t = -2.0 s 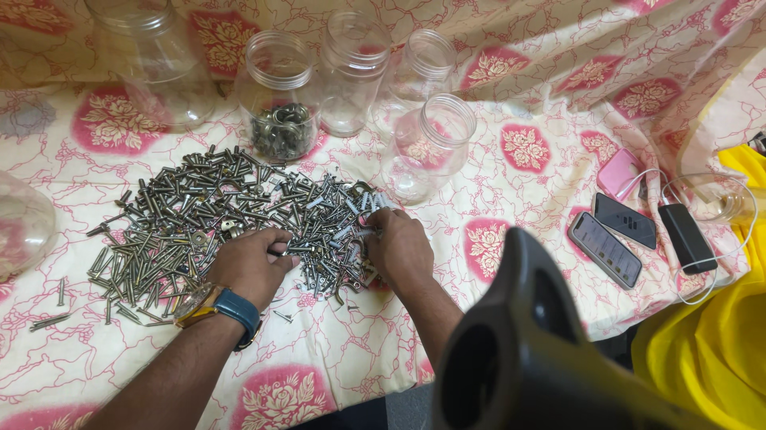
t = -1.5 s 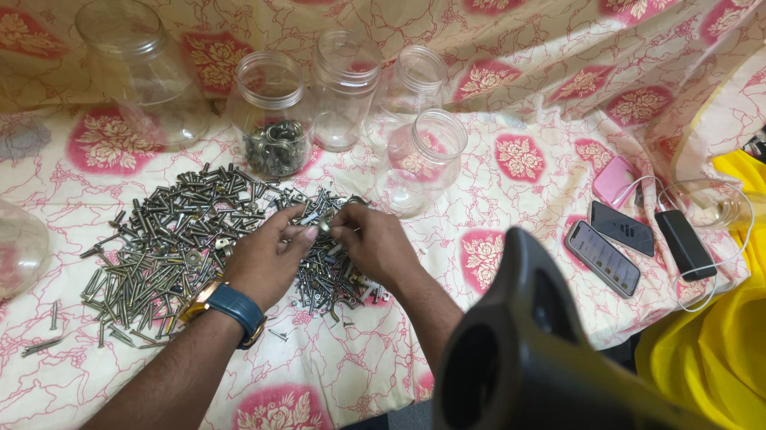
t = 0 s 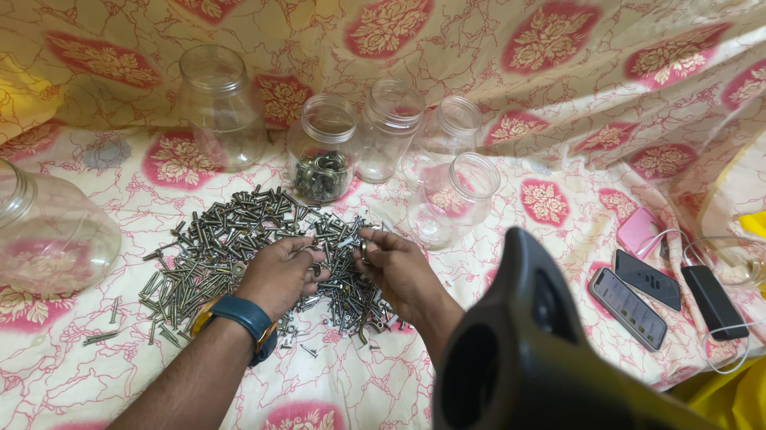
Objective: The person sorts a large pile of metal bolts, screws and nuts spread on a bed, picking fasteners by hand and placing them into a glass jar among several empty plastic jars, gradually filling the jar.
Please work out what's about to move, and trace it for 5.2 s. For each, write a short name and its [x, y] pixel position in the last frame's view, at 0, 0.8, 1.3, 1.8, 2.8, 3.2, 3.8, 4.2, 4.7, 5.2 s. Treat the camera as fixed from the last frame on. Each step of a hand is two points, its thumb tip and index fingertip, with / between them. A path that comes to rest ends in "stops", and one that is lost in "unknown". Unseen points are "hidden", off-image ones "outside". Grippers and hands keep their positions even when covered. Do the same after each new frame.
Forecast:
stack of curved metal clamps: [315, 271] [337, 264] [334, 247] [339, 266] [335, 232] [335, 246] [347, 259] [338, 252] [343, 264] hidden
left hand: [308, 255]/[313, 241] [336, 263]/[333, 252] [330, 261]/[322, 241] [326, 255]/[324, 255] [325, 231]/[332, 236] [313, 237]/[332, 233] [348, 250]/[360, 249] [351, 259]/[342, 246] [353, 254]/[347, 264] [347, 249]/[341, 265]
right hand: [369, 247]/[357, 234] [352, 256]/[352, 252] [335, 283]/[327, 249] [329, 283]/[332, 248] [350, 237]/[342, 230] [342, 260]/[341, 236] [360, 252]/[361, 247] [355, 261]/[340, 247] [352, 269]/[342, 258] [358, 244]/[344, 276]

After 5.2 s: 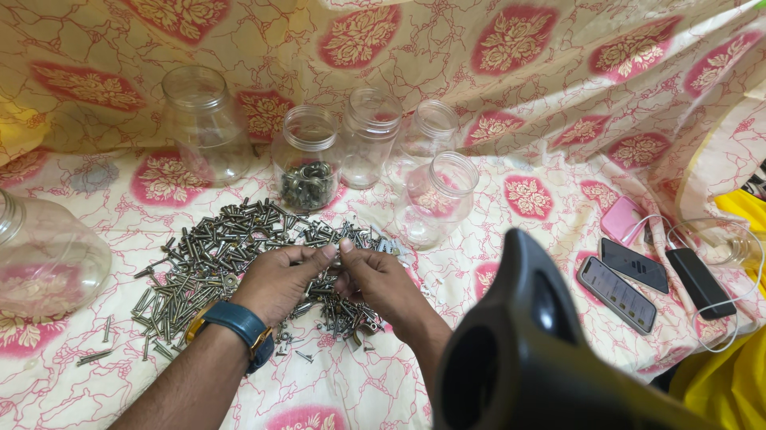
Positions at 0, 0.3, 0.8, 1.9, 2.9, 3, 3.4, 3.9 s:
stack of curved metal clamps: hidden hidden hidden [270, 278] [275, 283] [276, 288] [276, 287] [240, 276]
left hand: [334, 250]/[331, 267] [299, 247]/[299, 285] [302, 254]/[302, 285] [287, 280]/[273, 272] [291, 290]/[276, 281] [295, 294]/[280, 286] [294, 292]/[279, 281] [257, 274]/[241, 275]
right hand: [345, 244]/[333, 277] [341, 309]/[365, 291] [368, 305]/[362, 281] [347, 280]/[357, 256] [315, 307]/[309, 270] [322, 309]/[312, 279] [297, 289]/[285, 238] [303, 290]/[292, 263]

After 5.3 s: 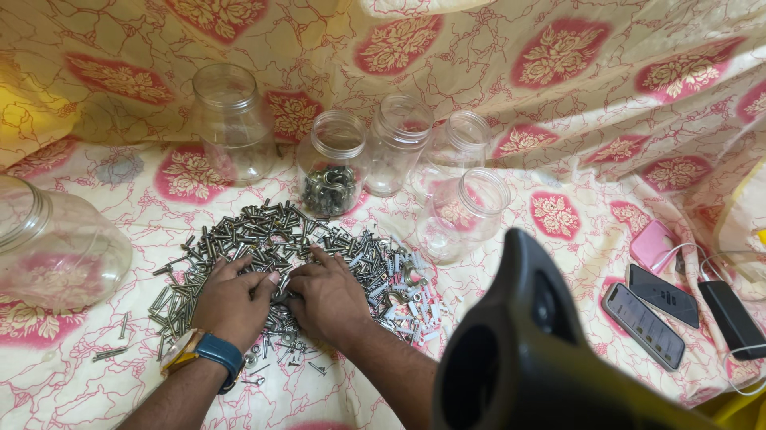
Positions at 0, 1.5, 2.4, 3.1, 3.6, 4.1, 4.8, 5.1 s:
stack of curved metal clamps: [263, 284] hidden hidden hidden hidden [289, 298] [294, 295] [296, 298]
left hand: [275, 278]/[267, 279] [303, 277]/[279, 232] [310, 328]/[281, 263] [290, 323]/[291, 287] [287, 307]/[290, 302] [289, 291]/[288, 289] [290, 260]/[299, 280] [301, 262]/[303, 282]
right hand: [292, 307]/[288, 287] [308, 280]/[312, 256] [334, 343]/[335, 280] [358, 310]/[347, 288] [361, 297]/[354, 293] [361, 283]/[358, 275] [363, 264]/[365, 262] [351, 269]/[357, 261]

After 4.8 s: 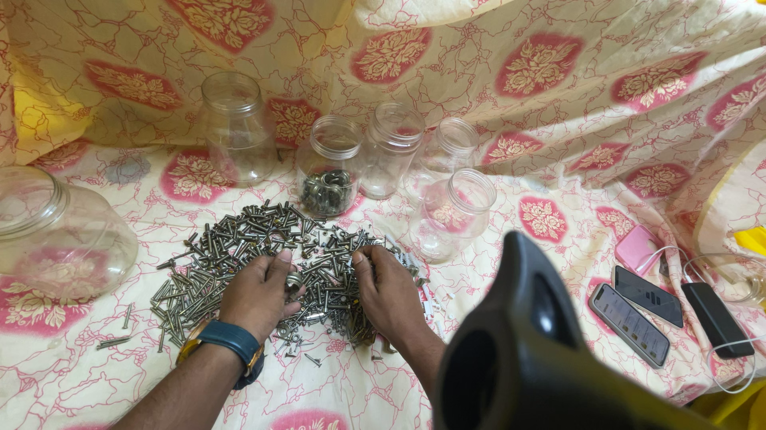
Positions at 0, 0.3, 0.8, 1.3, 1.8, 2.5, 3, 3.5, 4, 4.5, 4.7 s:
stack of curved metal clamps: [292, 287] [294, 289] [281, 284] [287, 279] [290, 260] [321, 225] [325, 163] [327, 129] [328, 122] hidden hidden
ridged metal clamp: hidden hidden hidden [366, 240] [365, 241] [357, 206] [355, 153] [353, 128] [354, 127] [344, 131] hidden
left hand: [288, 252]/[297, 273] [299, 254]/[301, 275] [278, 246]/[297, 279] [284, 258]/[296, 269] [317, 264]/[303, 251] [334, 236]/[314, 215] [334, 176]/[314, 157] [339, 142]/[314, 113] [343, 139]/[300, 86] [340, 138]/[302, 90] [331, 140]/[301, 92]
right hand: [357, 255]/[359, 255] [346, 259]/[351, 253] [347, 255]/[349, 248] [354, 233]/[356, 241] [347, 238]/[350, 237] [354, 208]/[355, 197] [351, 160]/[359, 147] [348, 134]/[359, 124] stops

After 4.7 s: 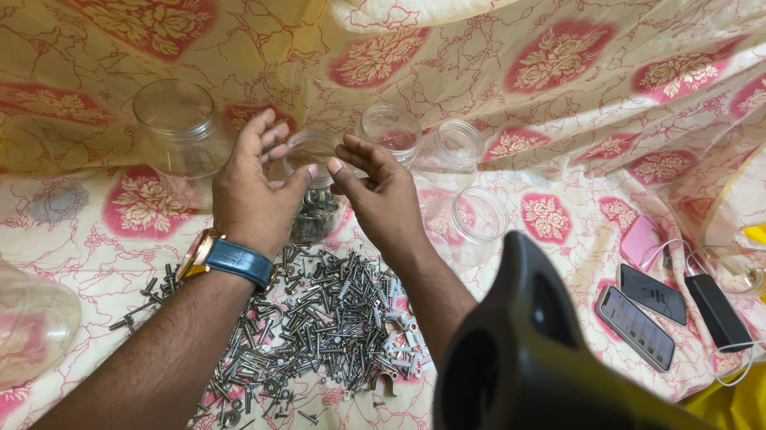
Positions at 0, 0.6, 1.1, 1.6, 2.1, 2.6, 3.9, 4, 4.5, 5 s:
ridged metal clamp: hidden hidden [418, 322] [418, 322] [417, 331] [416, 325] [254, 342] [244, 351] [218, 355] [225, 347]
pile of screws and bolts: [283, 327] [283, 327] [283, 327] [283, 327] [283, 327] [283, 327] [265, 325] [265, 322] [260, 330] [256, 323]
left hand: [312, 170]/[269, 110] [275, 245]/[244, 213] [264, 333]/[246, 312] [272, 353]/[264, 326] [278, 341]/[270, 328] [274, 332]/[270, 327] [261, 348]/[258, 325] [252, 347]/[254, 334] [210, 351]/[226, 328] [226, 350]/[233, 331]
right hand: [333, 164]/[346, 138] [345, 237]/[349, 218] [335, 327]/[341, 301] [360, 356]/[360, 327] [412, 339]/[412, 312] [410, 327]/[416, 312] [342, 334]/[318, 321] [344, 330]/[319, 319] [310, 326]/[272, 309] [286, 314]/[258, 297]

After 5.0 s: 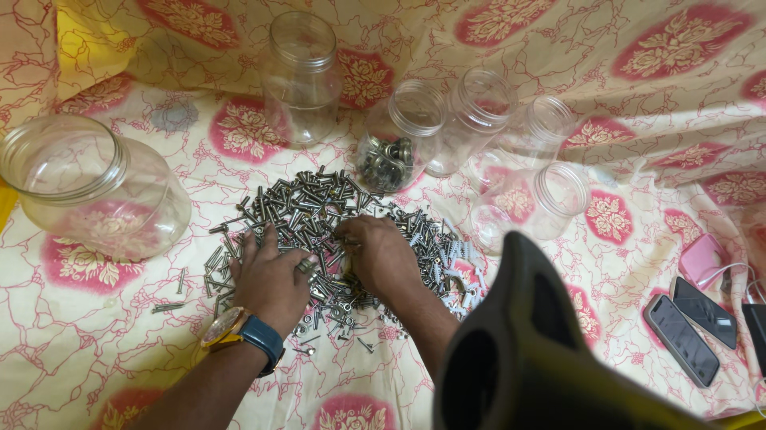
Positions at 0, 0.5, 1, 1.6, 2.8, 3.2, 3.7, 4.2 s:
ridged metal clamp: [306, 266] [300, 234] [307, 232] [297, 222] [313, 298] [315, 323] [363, 341] [365, 330]
left hand: [301, 272]/[308, 258] [302, 244]/[303, 229] [309, 240]/[308, 225] [299, 226]/[298, 216] [310, 285]/[298, 286] [318, 312]/[304, 312] [362, 325]/[344, 320] [366, 311]/[348, 310]
right hand: [361, 249]/[339, 229] [342, 212]/[312, 175] [331, 202]/[310, 173] [313, 208]/[295, 177] [371, 278]/[347, 248] [413, 285]/[402, 260] [397, 342]/[412, 314] [417, 305]/[420, 293]

